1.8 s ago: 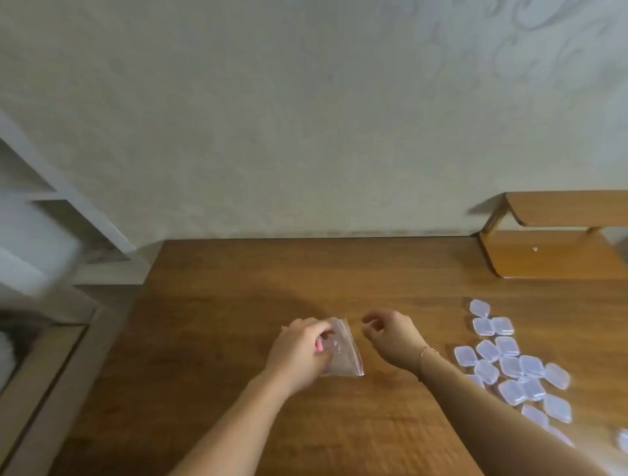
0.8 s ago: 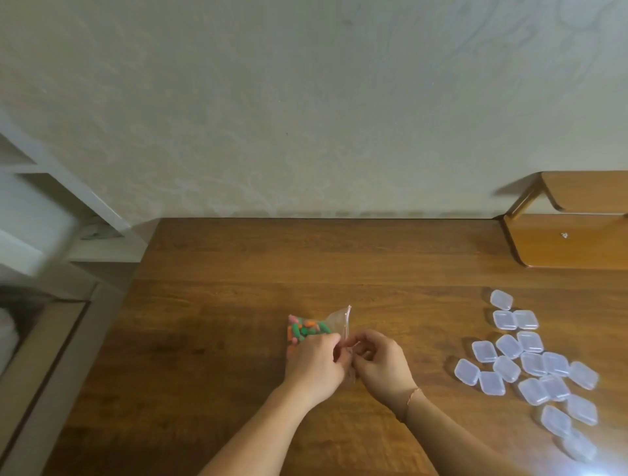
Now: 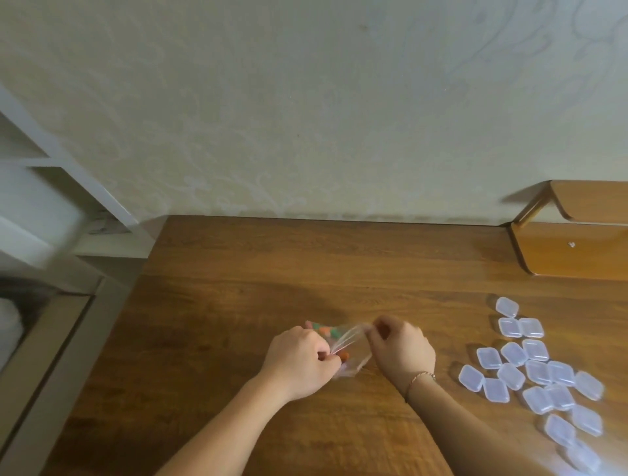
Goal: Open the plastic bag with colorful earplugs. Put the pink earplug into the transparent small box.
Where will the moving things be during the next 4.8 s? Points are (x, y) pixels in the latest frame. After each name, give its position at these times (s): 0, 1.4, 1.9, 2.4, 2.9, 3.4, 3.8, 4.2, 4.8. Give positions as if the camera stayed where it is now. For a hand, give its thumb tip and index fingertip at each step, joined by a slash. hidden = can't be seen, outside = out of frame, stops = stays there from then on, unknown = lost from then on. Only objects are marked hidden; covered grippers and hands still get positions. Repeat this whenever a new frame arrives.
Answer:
clear zip bag of colorful earplugs: (339, 349) (360, 355) (359, 357) (357, 346) (359, 341) (358, 351) stops
small transparent hinged box: (471, 378) (471, 378) (471, 378) (471, 378) (471, 378) (471, 378) (471, 378) (470, 381) (391, 384)
left hand: (343, 349)/(322, 372) (311, 332)/(316, 317) (314, 330)/(312, 314) (335, 362)/(307, 316) (340, 364)/(332, 324) (344, 327)/(313, 301) (407, 338)/(402, 312) (410, 403)/(409, 389) (403, 446)/(398, 398)
right hand: (369, 324)/(376, 336) (402, 347)/(392, 349) (401, 353)/(393, 356) (393, 371)/(394, 368) (395, 359)/(407, 338) (415, 360)/(412, 343) (455, 417)/(466, 351) (456, 395)/(454, 376) (400, 407)/(407, 398)

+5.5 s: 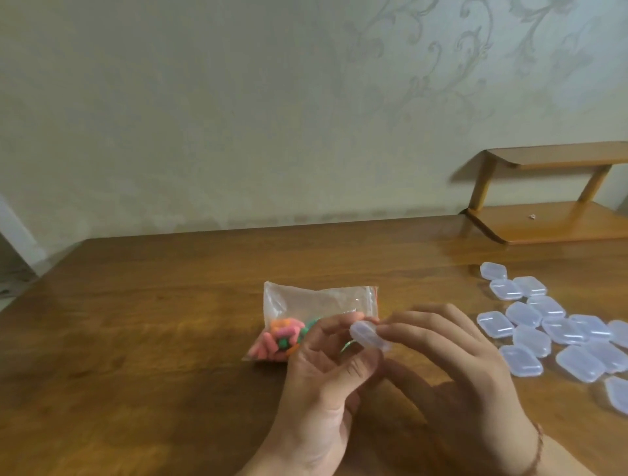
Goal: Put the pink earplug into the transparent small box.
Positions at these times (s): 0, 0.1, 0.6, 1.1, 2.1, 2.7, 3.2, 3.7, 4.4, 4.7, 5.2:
clear zip bag of colorful earplugs: (314, 316) (314, 316) (314, 316) (314, 316) (314, 316) (314, 316) (314, 316) (329, 353) (327, 357) (300, 361) (300, 361)
small transparent hinged box: (369, 336) (373, 335) (374, 345) (372, 343) (370, 346) (415, 399) (262, 298) (266, 304) (250, 301) (299, 315) (340, 332)
left hand: (405, 374)/(379, 326) (390, 360)/(377, 320) (396, 378)/(387, 331) (392, 388)/(379, 328) (388, 371)/(376, 327) (445, 442)/(430, 354) (263, 283)/(284, 274) (257, 288)/(287, 288) (236, 288)/(271, 282) (285, 302)/(322, 302) (320, 325)/(358, 313)
right hand: (379, 355)/(378, 326) (389, 346)/(386, 322) (393, 365)/(390, 335) (394, 366)/(398, 358) (395, 361)/(390, 357) (407, 359)/(401, 354) (382, 354)/(372, 335) (340, 401)/(351, 376) (342, 407)/(363, 386) (384, 363)/(400, 355) (335, 347)/(327, 335)

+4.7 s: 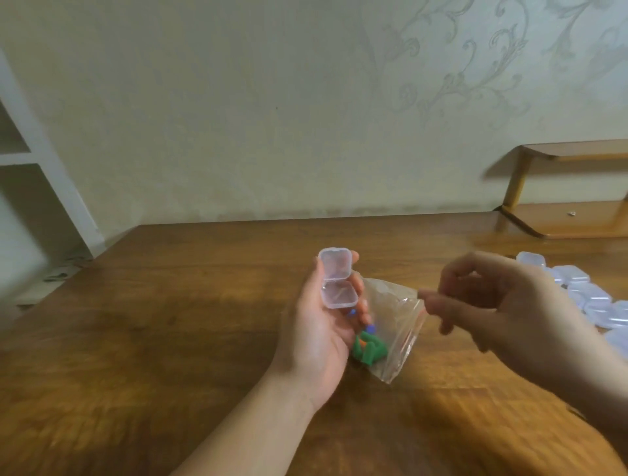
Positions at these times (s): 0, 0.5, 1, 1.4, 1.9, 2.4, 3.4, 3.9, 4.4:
clear zip bag of colorful earplugs: (378, 326) (378, 326) (378, 326) (378, 326) (398, 319) (390, 317) (490, 279) hidden hidden
small transparent hinged box: (338, 280) (379, 294) (381, 303) (304, 269) (277, 270) (313, 284) (367, 334) hidden hidden
left hand: (329, 258)/(362, 263) (362, 277)/(398, 269) (360, 282)/(393, 267) (293, 251)/(321, 246) (301, 264)/(291, 251) (344, 294)/(323, 258) (394, 297)/(384, 263) unknown
right hand: (425, 309)/(439, 303) (377, 295)/(369, 285) (375, 302)/(368, 305) (444, 308)/(438, 315) (448, 319)/(434, 321) (389, 329)/(392, 300) (517, 257)/(505, 264) unknown

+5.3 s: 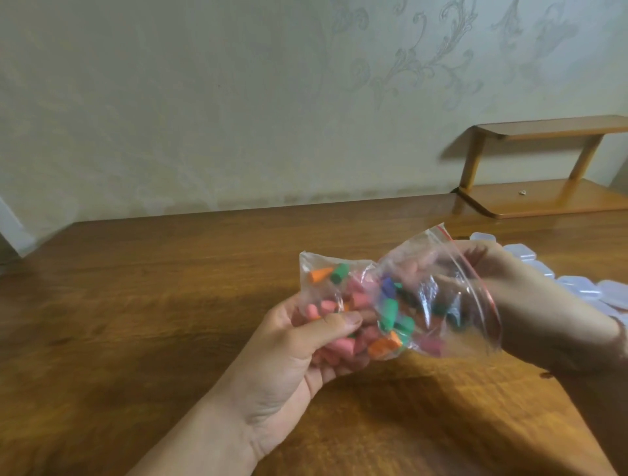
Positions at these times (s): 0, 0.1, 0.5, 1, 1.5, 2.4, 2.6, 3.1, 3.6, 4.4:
clear zip bag of colorful earplugs: hidden hidden (382, 286) (372, 290) (361, 287) (361, 278) (356, 278) (352, 293) (356, 301) (366, 249)

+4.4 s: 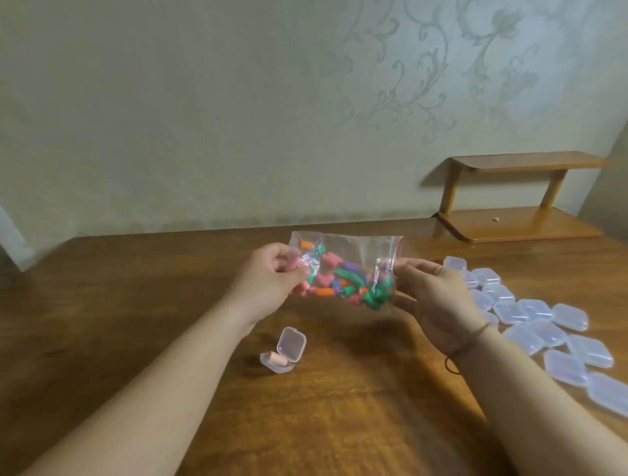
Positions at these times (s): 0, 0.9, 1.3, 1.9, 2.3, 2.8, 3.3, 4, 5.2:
clear zip bag of colorful earplugs: (343, 271) (339, 289) stops
small transparent hinged box: (284, 352) (302, 365) (304, 362) (308, 347) (311, 343) (307, 336) (313, 340) (311, 343) (306, 338)
pink foam earplug: (278, 359) (297, 375) (306, 377) (310, 363) (312, 357) (309, 358) (314, 360) (311, 367) (307, 357)
pink foam earplug: hidden (320, 339) (312, 345) hidden hidden hidden hidden (319, 358) (318, 352)
left hand: (309, 266)/(305, 254) (305, 386)/(297, 368) (312, 389)/(283, 354) (317, 382)/(303, 293) (315, 376)/(319, 302) (326, 380)/(310, 296) (329, 378)/(315, 296) (331, 383)/(317, 299) (328, 380)/(311, 293)
right hand: (393, 267)/(384, 268) (318, 342)/(313, 342) (311, 346)/(305, 336) (305, 351)/(304, 340) (322, 348)/(308, 347) (302, 359)/(304, 358) (299, 368)/(310, 361) (335, 345)/(305, 327) (321, 343)/(316, 338)

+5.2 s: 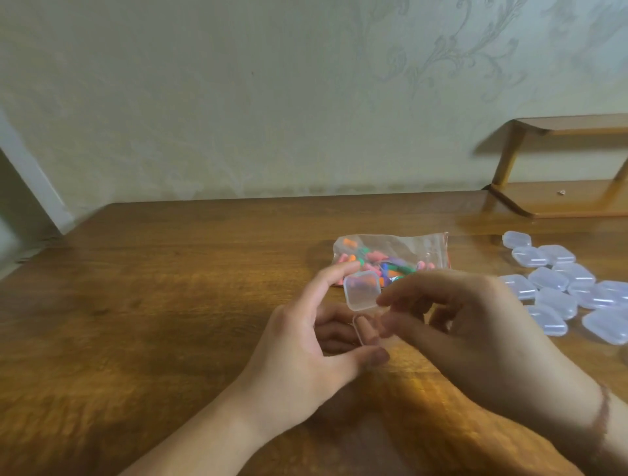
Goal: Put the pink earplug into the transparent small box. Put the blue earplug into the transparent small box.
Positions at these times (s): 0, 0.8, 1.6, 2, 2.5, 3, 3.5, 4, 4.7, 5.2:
clear zip bag of colorful earplugs: (391, 260) (391, 260) (395, 275) (327, 306) (315, 296) stops
small transparent hinged box: (367, 309) (380, 297) (482, 268) (461, 277) (454, 277) (454, 277) (454, 277) (454, 277) (454, 277) hidden
small transparent hinged box: (518, 287) (518, 287) hidden hidden (515, 273) (362, 304) (365, 309) (393, 355) (305, 274) (248, 249)
pink foam earplug: (366, 331) (371, 299) (470, 271) (450, 278) (447, 279) (447, 279) (447, 279) (447, 279) (447, 279) hidden
pink foam earplug: (382, 325) (380, 297) (478, 270) (459, 278) (457, 278) (457, 278) (457, 278) (457, 278) (457, 278) hidden
green foam earplug: hidden hidden hidden hidden (453, 320) hidden hidden hidden (477, 321) hidden
left hand: (389, 357)/(371, 260) (374, 320)/(374, 285) (413, 303)/(409, 243) (341, 340)/(346, 282) (378, 292)/(373, 252) (351, 293)/(381, 298) (372, 317)/(383, 300) (390, 349)/(425, 355) (301, 276)/(336, 270) (251, 250)/(275, 244)
right hand: (383, 316)/(379, 310) (378, 309)/(382, 282) (466, 267)/(474, 245) (447, 281)/(453, 255) (493, 276)/(481, 242) (375, 321)/(393, 309) (382, 321)/(388, 321) (372, 309)/(374, 311) (474, 321)/(442, 307) (370, 293)/(374, 288)

